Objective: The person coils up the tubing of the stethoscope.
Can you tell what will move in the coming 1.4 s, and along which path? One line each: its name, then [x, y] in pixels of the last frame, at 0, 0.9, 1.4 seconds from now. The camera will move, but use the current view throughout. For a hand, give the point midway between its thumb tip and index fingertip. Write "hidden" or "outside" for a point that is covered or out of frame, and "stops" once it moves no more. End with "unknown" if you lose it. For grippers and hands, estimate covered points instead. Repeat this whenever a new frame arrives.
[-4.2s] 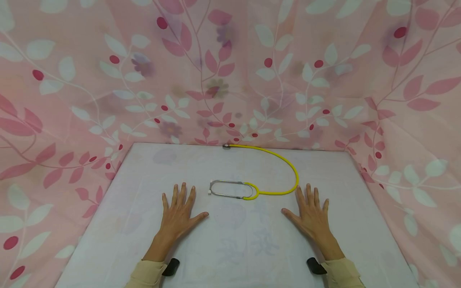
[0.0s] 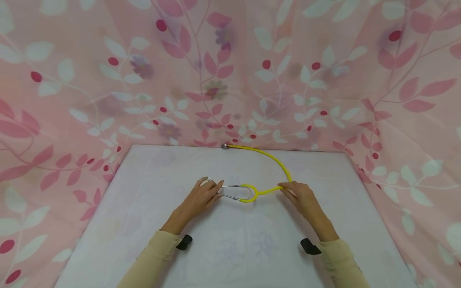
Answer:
yellow stethoscope: [257, 193] [254, 196] [249, 186]
left hand: [221, 191] [235, 197] [232, 191]
right hand: [279, 190] [240, 189] [235, 194]

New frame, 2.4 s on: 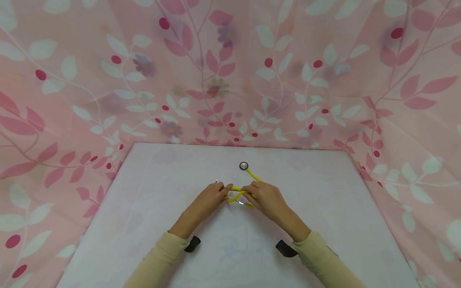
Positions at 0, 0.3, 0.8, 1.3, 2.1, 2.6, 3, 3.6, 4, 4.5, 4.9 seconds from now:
yellow stethoscope: [241, 193] [244, 193] [246, 191] [246, 189] [236, 179] [233, 185] [234, 187] [240, 190] [241, 189] [243, 190] [241, 185]
left hand: [229, 194] [234, 197] [236, 196] [237, 199] [225, 183] [223, 185] [226, 189] [234, 197] [236, 197] [236, 195] [234, 188]
right hand: [241, 196] [242, 186] [244, 184] [244, 181] [235, 199] [233, 206] [234, 203] [239, 182] [244, 179] [244, 183] [241, 187]

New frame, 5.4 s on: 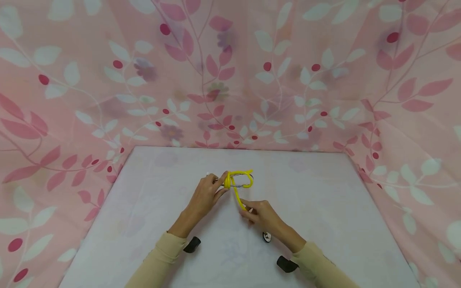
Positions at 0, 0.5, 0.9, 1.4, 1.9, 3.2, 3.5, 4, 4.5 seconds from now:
yellow stethoscope: [234, 183] [233, 186] [236, 191] [243, 194] [247, 197] [238, 183] [236, 187] [238, 191] [239, 191]
left hand: [227, 184] [226, 186] [229, 192] [237, 198] [240, 202] [230, 185] [229, 189] [231, 193] [232, 193]
right hand: [238, 208] [236, 215] [238, 213] [245, 184] [251, 183] [235, 204] [236, 209] [241, 213] [247, 202]

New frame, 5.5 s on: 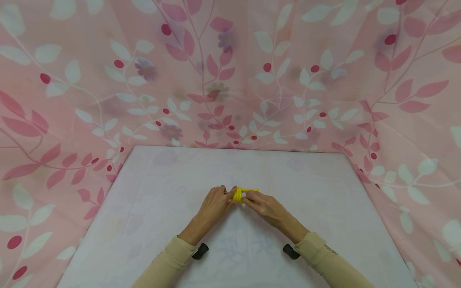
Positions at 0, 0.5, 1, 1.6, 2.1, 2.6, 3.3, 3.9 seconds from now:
yellow stethoscope: [240, 194] [240, 194] [241, 192] [245, 188] [240, 189] [241, 186] [242, 180] [241, 177]
left hand: [235, 196] [235, 196] [236, 194] [239, 190] [232, 190] [231, 188] [223, 183] [224, 179]
right hand: [244, 203] [248, 202] [251, 199] [258, 198] [255, 189] [251, 193] [254, 184] [253, 180]

